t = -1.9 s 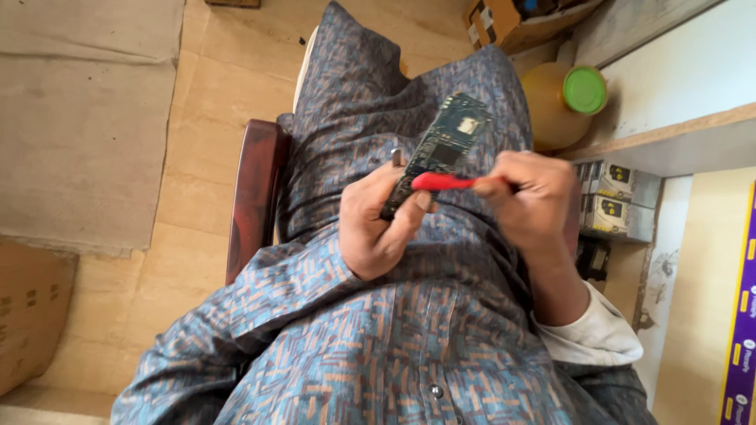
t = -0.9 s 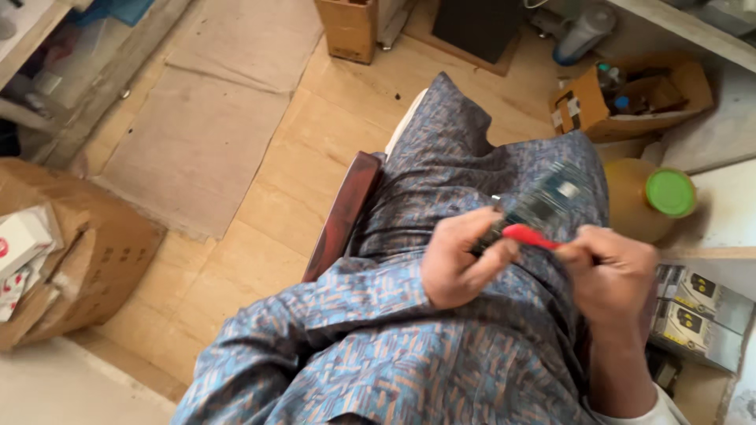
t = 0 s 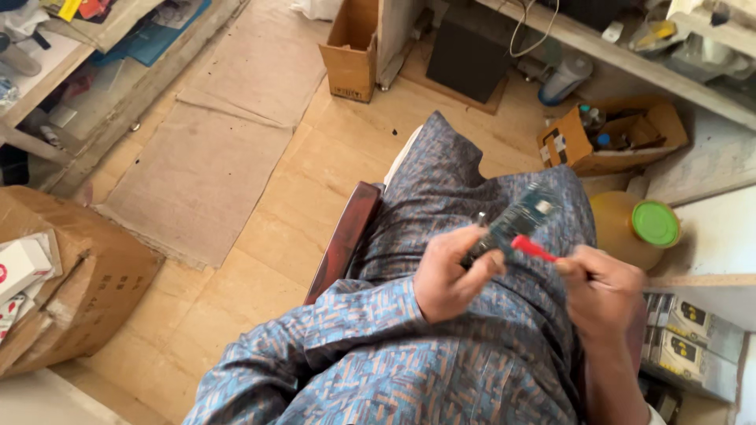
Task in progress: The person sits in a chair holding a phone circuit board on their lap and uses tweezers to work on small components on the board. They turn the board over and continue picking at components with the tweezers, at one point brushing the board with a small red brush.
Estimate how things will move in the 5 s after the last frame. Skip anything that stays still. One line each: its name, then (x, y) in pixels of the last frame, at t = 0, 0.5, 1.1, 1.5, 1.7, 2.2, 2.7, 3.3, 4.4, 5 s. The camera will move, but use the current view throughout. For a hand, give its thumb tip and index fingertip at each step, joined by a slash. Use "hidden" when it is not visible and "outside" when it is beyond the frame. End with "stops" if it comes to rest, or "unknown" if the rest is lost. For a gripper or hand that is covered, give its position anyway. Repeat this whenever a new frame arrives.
blue phone circuit board: (513, 227) (513, 222) (476, 197) (466, 207) (463, 211) (446, 212) (442, 221) (456, 222) (502, 214) (500, 213)
small red brush: (547, 256) (546, 252) (571, 222) outside hidden hidden hidden hidden hidden hidden
metal tweezers: (482, 220) (483, 216) hidden hidden hidden hidden (408, 296) (417, 294) (478, 267) (485, 269)
left hand: (499, 257)/(498, 263) (496, 252)/(495, 258) (462, 225)/(467, 235) (455, 227)/(467, 228) (451, 230)/(460, 235) (432, 229)/(442, 232) (429, 239)/(439, 233) (441, 240)/(451, 237) (486, 232)/(500, 230) (483, 227)/(504, 223)
right hand: (554, 263)/(575, 283) (553, 255)/(569, 275) (584, 225)/(581, 255) outside unknown

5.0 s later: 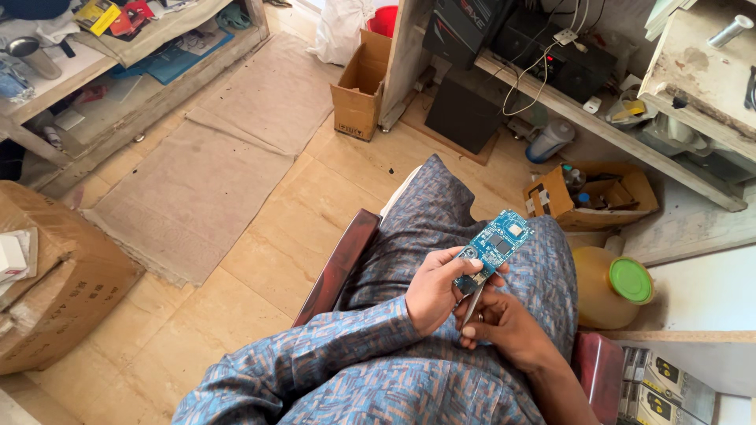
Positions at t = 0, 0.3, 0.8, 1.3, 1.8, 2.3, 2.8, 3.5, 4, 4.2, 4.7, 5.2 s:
blue phone circuit board: (490, 251) (490, 252) (492, 247) (496, 244) (507, 237) (502, 238) (517, 331) (491, 361) (486, 360) (492, 344) stops
metal tweezers: (472, 306) (473, 312) (477, 312) (489, 310) (503, 306) (608, 298) (604, 397) (577, 417) (568, 418) (569, 413) (560, 416) (559, 413)
left hand: (473, 263)/(493, 262) (474, 261)/(494, 260) (474, 259)/(498, 256) (478, 255)/(502, 251) (490, 252)/(511, 247) (489, 253)/(505, 254) (495, 343)/(498, 351) (472, 371)/(478, 380) (469, 365)/(468, 373) (481, 346)/(480, 353) (485, 337)/(497, 353) (484, 336)/(495, 353)
right hand: (466, 329)/(458, 314) (469, 334)/(458, 321) (477, 329)/(464, 319) (489, 331)/(477, 323) (504, 328)/(494, 318) (566, 283)/(573, 290) (564, 363)/(578, 357) (522, 390)/(537, 388) (511, 386)/(522, 384) (517, 381)/(529, 377) (506, 374)/(518, 375) (505, 370)/(517, 371)

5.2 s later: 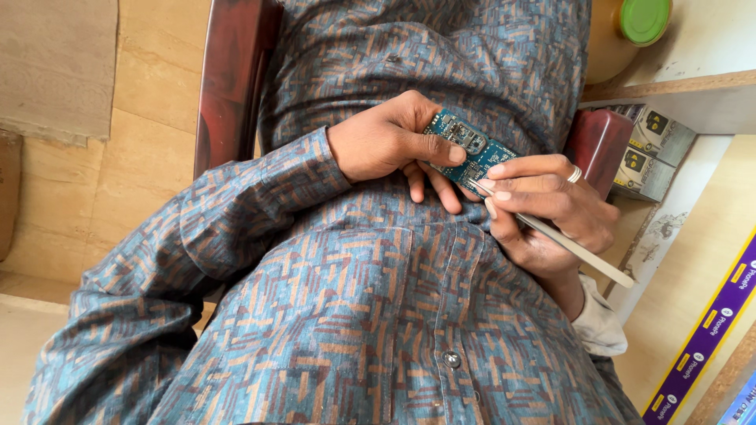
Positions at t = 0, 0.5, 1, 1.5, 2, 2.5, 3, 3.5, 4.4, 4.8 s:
blue phone circuit board: (475, 159) (475, 160) (476, 160) (474, 156) (475, 156) (492, 151) stops
metal tweezers: (550, 233) (551, 228) (553, 226) (551, 222) (555, 221) (568, 225) (554, 235) (551, 231) stops
right hand: (486, 192)/(502, 192) (483, 192)/(503, 185) (482, 189)/(503, 185) (483, 183)/(502, 184) (488, 182)/(506, 185) (502, 176)/(528, 181) (492, 178)/(515, 188) (488, 175)/(509, 183) stops

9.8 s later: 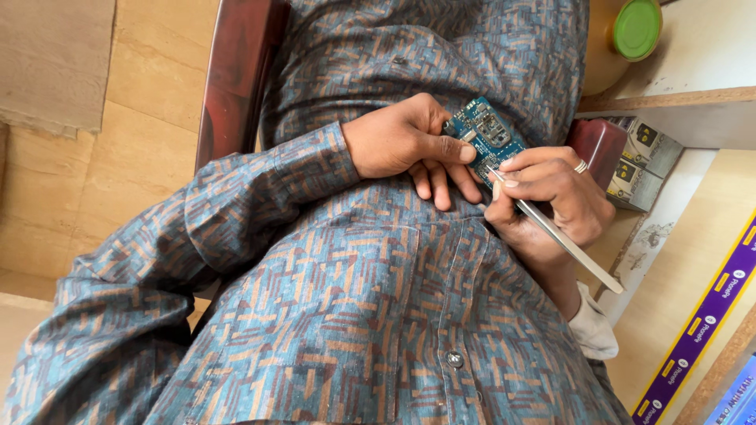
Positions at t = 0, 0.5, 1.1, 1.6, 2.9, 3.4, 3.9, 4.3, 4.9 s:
metal tweezers: (554, 229) (554, 224) (552, 226) (567, 218) (552, 227) stops

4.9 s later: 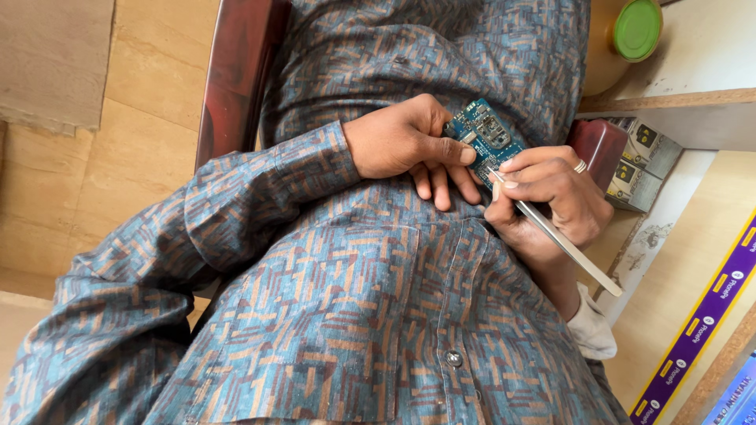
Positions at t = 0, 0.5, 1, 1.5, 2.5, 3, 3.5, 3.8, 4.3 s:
blue phone circuit board: (493, 151) (492, 150) (491, 149) (491, 149) (488, 130) (485, 131) (484, 130) (480, 133) (491, 111)
metal tweezers: (554, 230) (550, 229) (548, 228) (552, 228) (546, 200) (542, 206) (541, 201) (569, 187) (586, 148)
left hand: (472, 152)/(473, 178) (470, 152)/(470, 178) (468, 148)/(470, 174) (469, 150)/(472, 176) (470, 132)/(473, 155) (466, 133)/(468, 156) (463, 130)/(468, 152) (461, 137)/(466, 153) (468, 127)/(469, 137)
right hand: (493, 169)/(518, 187) (491, 170)/(515, 187) (489, 170)/(512, 185) (492, 169)/(513, 182) (491, 155)/(510, 157) (485, 162)/(505, 162) (486, 159)/(504, 159) (506, 146)/(521, 148) (547, 113)/(561, 113)

